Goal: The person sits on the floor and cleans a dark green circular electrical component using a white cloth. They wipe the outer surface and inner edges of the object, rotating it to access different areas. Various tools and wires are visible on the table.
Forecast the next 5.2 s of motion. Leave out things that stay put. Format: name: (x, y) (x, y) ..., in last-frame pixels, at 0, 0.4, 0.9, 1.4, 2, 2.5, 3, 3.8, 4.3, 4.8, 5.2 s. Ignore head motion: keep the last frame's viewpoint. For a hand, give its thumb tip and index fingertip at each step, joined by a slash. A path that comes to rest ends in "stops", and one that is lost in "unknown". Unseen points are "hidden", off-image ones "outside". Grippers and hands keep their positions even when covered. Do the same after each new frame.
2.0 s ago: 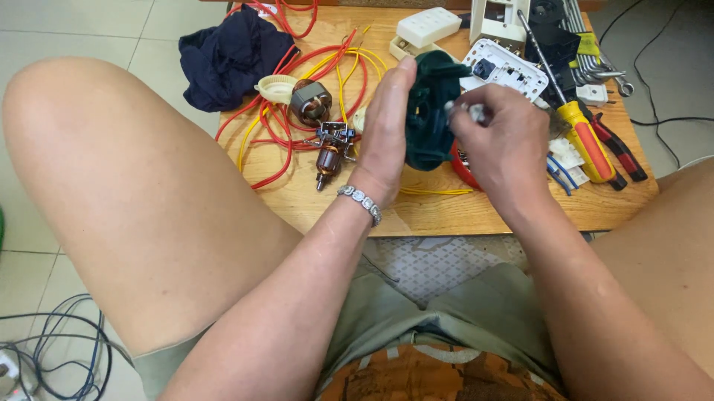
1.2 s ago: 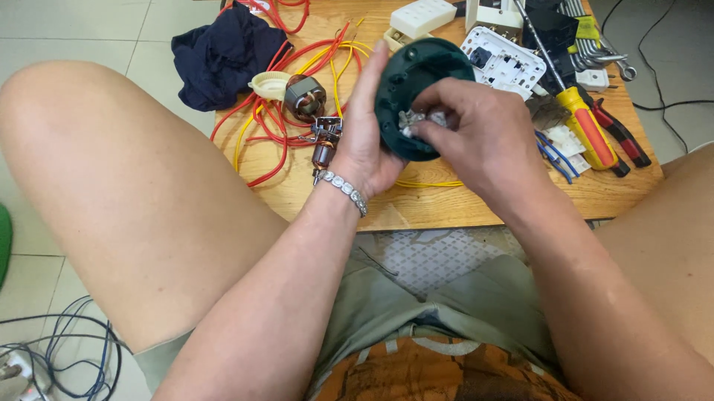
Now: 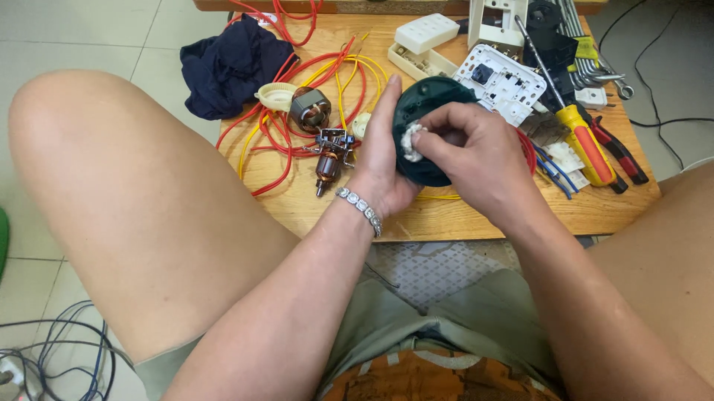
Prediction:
dark green circular plastic housing: (430, 120) (419, 104) (421, 112) (406, 105) (406, 97) (410, 97) (420, 101) (414, 98) (416, 117) (422, 113) (421, 111)
small crumpled white cloth: (412, 140) (400, 135) (406, 138) (396, 140) (397, 131) (390, 124) (406, 119) (409, 121) (413, 125) (425, 123) (448, 86)
left hand: (392, 73)/(444, 97) (371, 73)/(418, 92) (385, 66)/(430, 95) (363, 66)/(402, 70) (356, 64)/(388, 53) (356, 68)/(406, 90) (371, 63)/(426, 93) (383, 80)/(404, 84) (384, 83)/(405, 99) (399, 89)/(411, 84) (355, 75)/(422, 67)
right hand: (417, 143)/(421, 137) (405, 140)/(409, 137) (417, 149)/(419, 137) (405, 152)/(409, 149) (403, 143)/(400, 136) (399, 142)/(394, 129) (409, 137)/(437, 105) (418, 125)/(414, 115) (421, 136)/(416, 117) (435, 130)/(430, 123) (462, 94)/(459, 79)

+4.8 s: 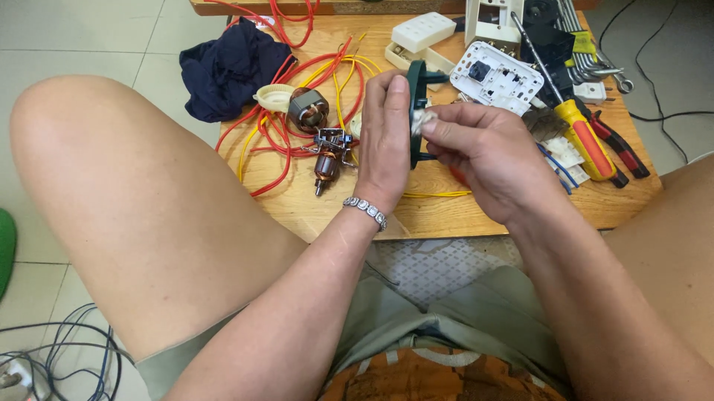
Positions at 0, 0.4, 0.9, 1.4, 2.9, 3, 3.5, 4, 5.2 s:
dark green circular plastic housing: (418, 111) (417, 109) (433, 121) (440, 126) (431, 125) (431, 125) (427, 114) (459, 159) (451, 199)
small crumpled white cloth: (422, 121) (443, 84) (420, 113) (442, 98) (428, 85) (425, 89) (453, 94) (481, 92) (468, 155)
left hand: (395, 87)/(408, 83) (351, 74)/(418, 66) (389, 81)/(436, 88) (399, 83)/(442, 87) (397, 77)/(442, 82) (404, 80)/(441, 79) (373, 69)/(434, 76) (410, 84)/(468, 139) (449, 111)/(466, 184)
right hand: (432, 128)/(426, 121) (457, 91)/(455, 76) (427, 121)/(432, 109) (454, 105)/(463, 102) (444, 112)/(439, 78) (442, 115)/(435, 87) (465, 104)/(463, 89) (489, 106)/(486, 87) (477, 170)/(473, 161)

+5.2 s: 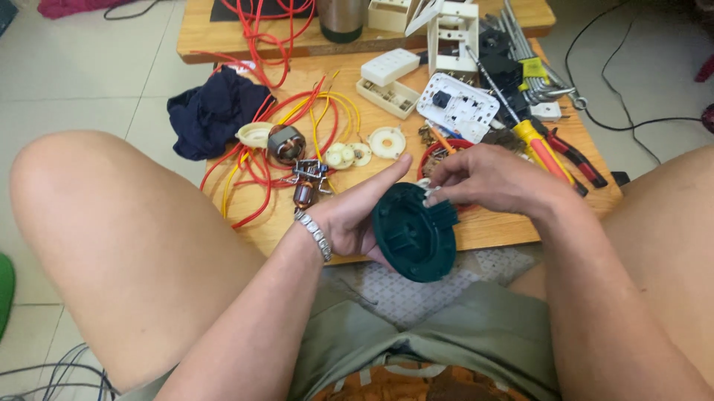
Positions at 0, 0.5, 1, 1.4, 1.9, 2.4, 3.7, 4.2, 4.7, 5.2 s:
dark green circular plastic housing: (415, 232) (414, 227) (408, 226) (415, 230) (409, 236) (406, 239) (401, 233) (396, 219) (392, 198) (392, 195)
small crumpled white cloth: (428, 190) (429, 164) (428, 177) (432, 183) (423, 191) (418, 201) hidden (424, 178) (423, 182) (424, 174)
left hand: (405, 154)/(431, 216) (401, 160)/(414, 202) (394, 161)/(405, 204) (403, 164)/(412, 207) (398, 172)/(409, 212) (401, 174)/(408, 212) (414, 186)/(412, 201) (400, 179)/(408, 182) (373, 162)/(385, 156) (374, 169)/(385, 150)
right hand: (436, 205)/(434, 195) (437, 169)/(434, 158) (441, 183)/(428, 174) (433, 177)/(432, 173) (415, 208)/(411, 192) (421, 212)/(415, 194) (421, 190)/(417, 181) (432, 190)/(425, 177) (430, 189)/(425, 181) (428, 185)/(422, 185)

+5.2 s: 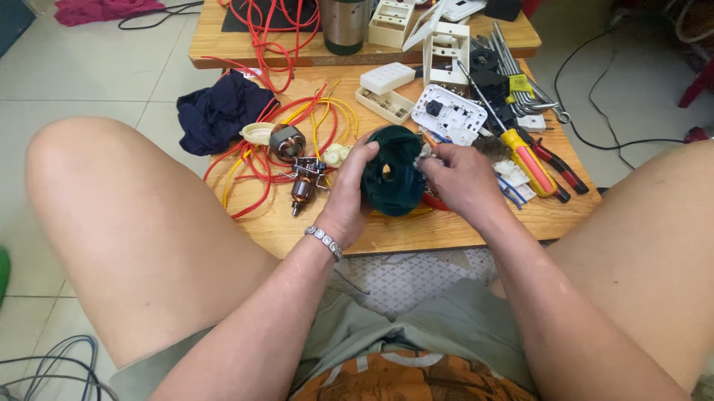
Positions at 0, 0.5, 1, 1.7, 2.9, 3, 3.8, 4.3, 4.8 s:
dark green circular plastic housing: (393, 170) (399, 174) (384, 160) (390, 166) (359, 140) (360, 141) (383, 163) (384, 163) (387, 170)
small crumpled white cloth: (424, 157) (426, 145) (397, 157) (404, 159) (426, 125) (419, 129) (387, 164) (372, 170) (375, 156)
left hand: (376, 141)/(386, 128) (392, 140)/(400, 134) (363, 126)/(370, 122) (383, 142)/(387, 131) (308, 112)/(347, 122) (309, 113)/(349, 124) (364, 125)/(374, 125) (348, 135)/(377, 141) (350, 134)/(386, 141)
right hand: (428, 167)/(421, 168) (430, 156)/(424, 148) (409, 162)/(402, 152) (408, 166)/(409, 162) (427, 128)/(428, 128) (422, 133)/(423, 135) (399, 173)/(394, 168) (379, 176)/(375, 170) (377, 167)/(383, 163)

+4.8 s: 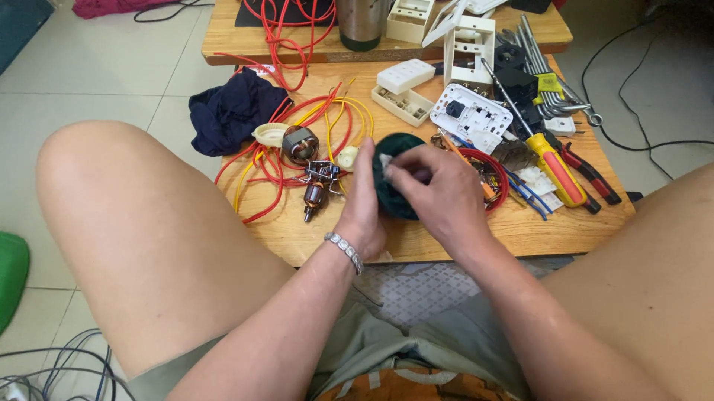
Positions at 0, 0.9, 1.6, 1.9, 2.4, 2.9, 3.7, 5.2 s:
dark green circular plastic housing: (398, 176) (407, 183) (407, 167) (406, 166) (401, 161) (409, 183) (397, 172) (395, 173)
small crumpled white cloth: (386, 164) (412, 174) (415, 168) (411, 174) (392, 175) (394, 168) (397, 158) (379, 165)
left hand: (360, 139)/(398, 145) (390, 140)/(395, 141) (371, 133)/(395, 132) (373, 133)/(399, 133) (359, 130)/(391, 134) (374, 156)/(401, 154) (364, 149)/(383, 139) (361, 131)/(402, 148)
right hand: (388, 175)/(395, 170) (423, 180)/(420, 179) (423, 181)/(418, 162) (426, 184)/(425, 183) (402, 182)/(400, 176) (412, 166)/(420, 163) (403, 159)/(399, 150) (386, 173)/(384, 166)

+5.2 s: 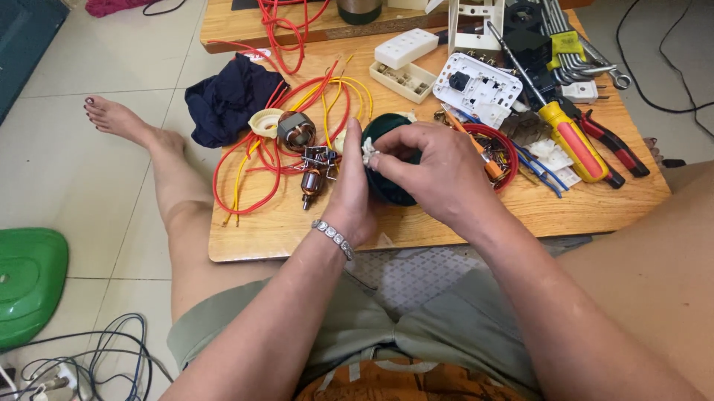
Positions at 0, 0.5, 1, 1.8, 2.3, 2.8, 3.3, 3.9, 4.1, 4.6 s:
dark green circular plastic housing: (393, 159) (388, 147) (401, 140) (402, 156) (393, 142) (391, 139) (393, 143) (389, 137) (383, 145) (376, 146)
small crumpled white cloth: (369, 153) (387, 123) (396, 125) (414, 123) (425, 118) (412, 122) (420, 127) (418, 113) (417, 108) (392, 122)
left hand: (351, 116)/(400, 131) (341, 121)/(380, 109) (373, 121)/(409, 113) (365, 134)/(394, 131) (352, 121)/(372, 103) (354, 117)/(375, 97) (356, 117)/(372, 103) (322, 126)/(346, 116) (328, 137)/(348, 125) (345, 116)/(376, 119)
right hand: (378, 160)/(376, 153) (391, 131)/(396, 123) (400, 134)/(403, 131) (424, 128)/(425, 123) (435, 115)/(432, 110) (412, 133)/(410, 112) (428, 130)/(429, 124) (436, 109)/(429, 99) (425, 115)/(422, 103) (403, 137)/(401, 111)

